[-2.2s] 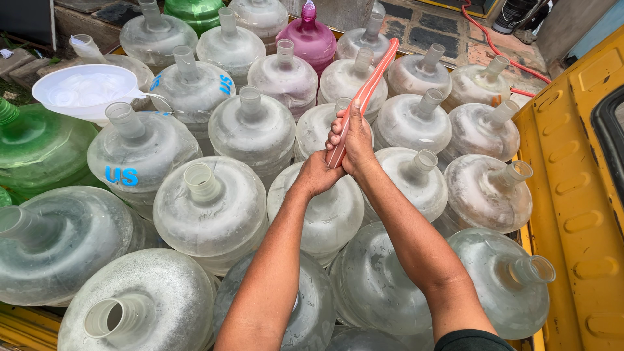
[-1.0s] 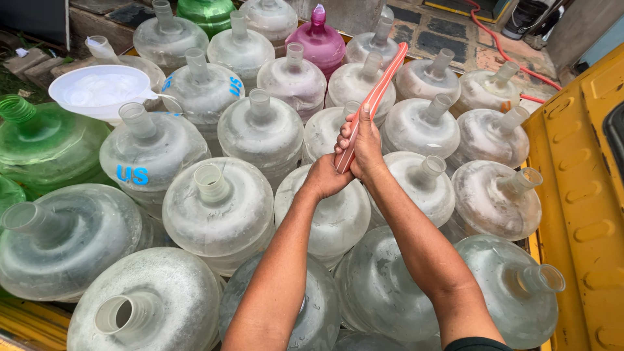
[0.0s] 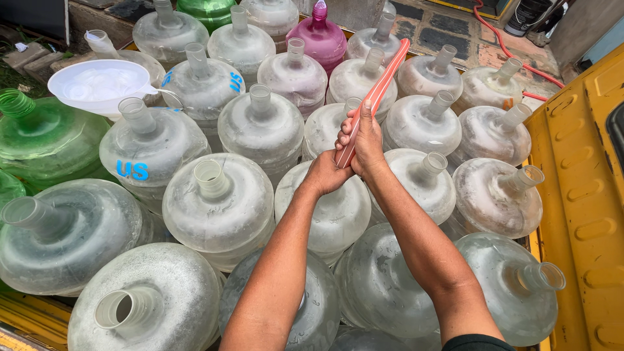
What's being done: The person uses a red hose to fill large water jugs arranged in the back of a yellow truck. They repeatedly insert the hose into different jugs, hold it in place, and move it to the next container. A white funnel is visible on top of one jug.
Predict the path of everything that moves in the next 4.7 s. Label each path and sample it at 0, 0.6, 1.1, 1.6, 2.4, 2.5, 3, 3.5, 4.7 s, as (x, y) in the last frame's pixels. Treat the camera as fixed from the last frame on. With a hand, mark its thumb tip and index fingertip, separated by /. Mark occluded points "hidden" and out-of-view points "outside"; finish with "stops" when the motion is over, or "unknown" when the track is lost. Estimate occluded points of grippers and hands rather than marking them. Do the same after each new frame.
left hand: (357, 170)/(348, 168) (356, 172)/(349, 171) (363, 166)/(358, 156) (365, 166)/(362, 157) (357, 167)/(349, 166) stops
right hand: (372, 101)/(353, 116) (366, 104)/(347, 116) (382, 97)/(356, 107) (387, 97)/(360, 106) (374, 101)/(351, 113) (374, 101)/(350, 113) (373, 101)/(350, 114) (374, 101)/(351, 114) (367, 100)/(353, 112)

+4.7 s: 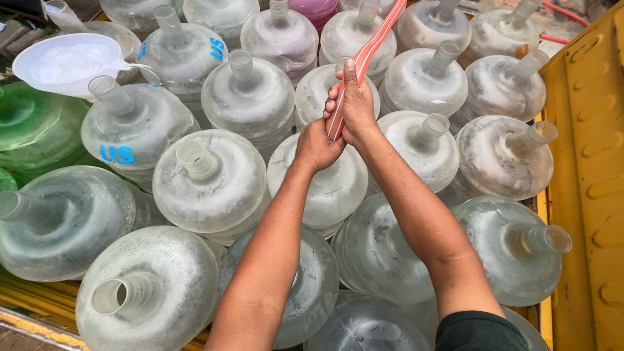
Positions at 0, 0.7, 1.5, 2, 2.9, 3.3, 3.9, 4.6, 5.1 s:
red hose with white stripes: (364, 57) (341, 53) (352, 56) stops
left hand: (346, 136)/(337, 134) (340, 125)/(331, 122) (348, 133)/(341, 136) stops
right hand: (353, 61)/(340, 76) (325, 56)/(329, 67) (324, 71)/(335, 77) (328, 72)/(335, 76) stops

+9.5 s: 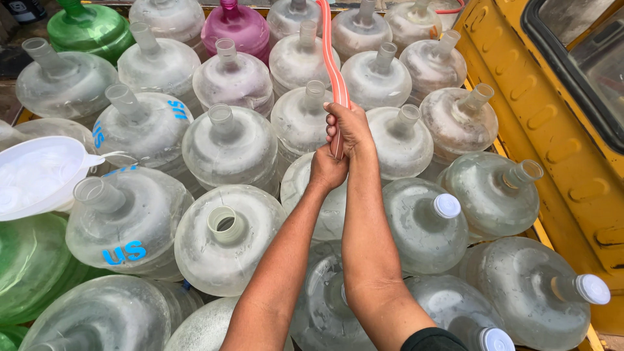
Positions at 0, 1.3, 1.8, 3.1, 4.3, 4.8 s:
left hand: (350, 151)/(346, 156) (352, 150)/(347, 155) (351, 162)/(344, 161) (353, 155)/(351, 156) (353, 164)/(352, 161) (353, 164)/(352, 161)
right hand: (326, 105)/(331, 107) (324, 104)/(329, 105) (326, 98)/(332, 100) (333, 84)/(335, 95) (332, 89)/(333, 99) (332, 88)/(333, 100)

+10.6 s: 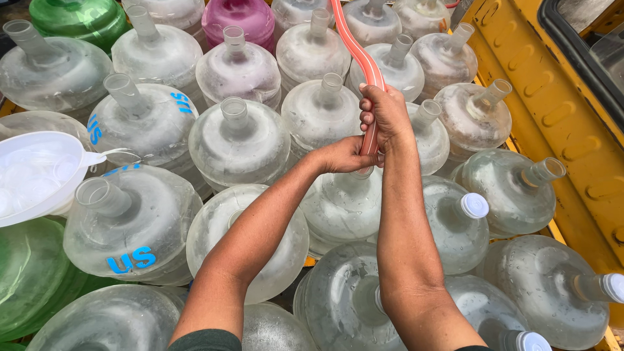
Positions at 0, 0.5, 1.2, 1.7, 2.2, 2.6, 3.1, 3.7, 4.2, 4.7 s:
left hand: (382, 163)/(379, 162) (381, 164)/(378, 163) (378, 167)/(378, 158) (379, 155)/(375, 156) (379, 158)/(377, 160) (378, 163)/(376, 159) (305, 204)/(326, 150) (340, 135)/(339, 129) (380, 153)/(373, 152) (381, 151)/(371, 151)

